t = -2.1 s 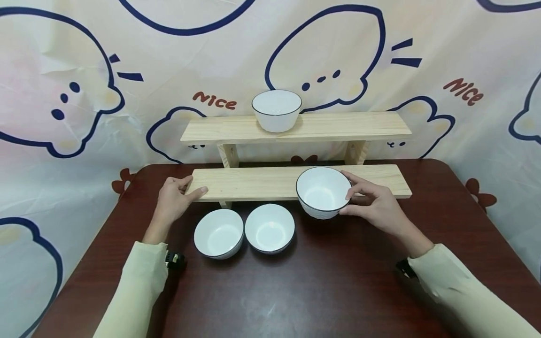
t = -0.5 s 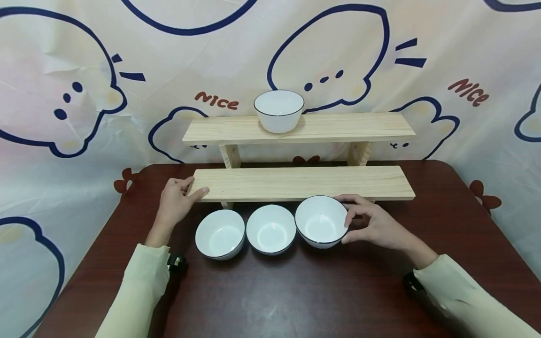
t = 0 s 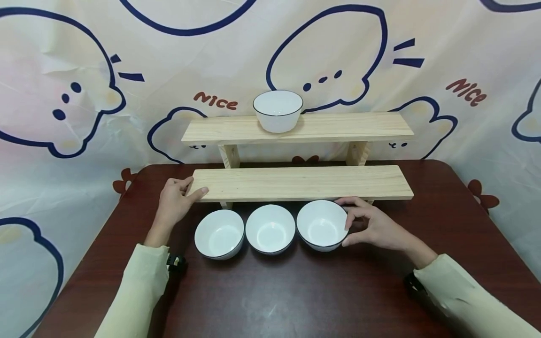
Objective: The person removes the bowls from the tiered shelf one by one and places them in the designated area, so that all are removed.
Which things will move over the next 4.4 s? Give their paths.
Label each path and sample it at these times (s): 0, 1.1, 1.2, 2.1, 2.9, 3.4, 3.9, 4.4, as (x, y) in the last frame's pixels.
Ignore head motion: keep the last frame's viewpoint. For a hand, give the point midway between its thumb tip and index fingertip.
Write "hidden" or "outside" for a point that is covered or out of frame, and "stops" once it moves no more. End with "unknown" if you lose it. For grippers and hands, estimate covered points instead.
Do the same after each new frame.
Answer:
right hand: (340, 237) (342, 240) (342, 240) (335, 218) (333, 161) (318, 144) (306, 132) (297, 117)

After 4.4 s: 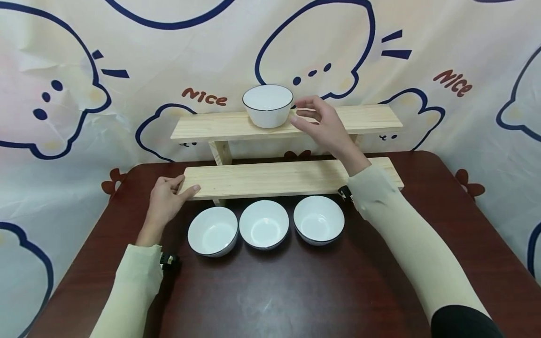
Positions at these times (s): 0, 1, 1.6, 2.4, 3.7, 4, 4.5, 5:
white bowl with dark rim: (268, 106) (267, 106) (267, 106) (270, 108) (289, 119) (295, 121) (304, 126) (313, 135)
right hand: (287, 111) (277, 104) (275, 112) (278, 114) (302, 128) (308, 132) (316, 141) (324, 151)

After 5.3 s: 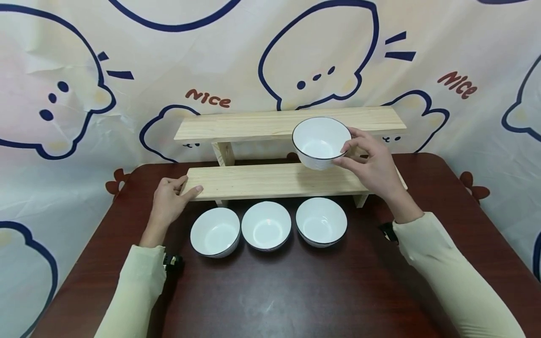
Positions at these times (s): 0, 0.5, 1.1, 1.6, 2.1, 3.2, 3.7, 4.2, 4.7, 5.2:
white bowl with dark rim: (321, 143) (329, 149) (341, 161) (354, 177) (364, 185) (373, 209) (376, 215) (376, 219) stops
right hand: (332, 158) (340, 164) (355, 176) (369, 190) (380, 199) (392, 221) (395, 227) (394, 233) (393, 236) (390, 238)

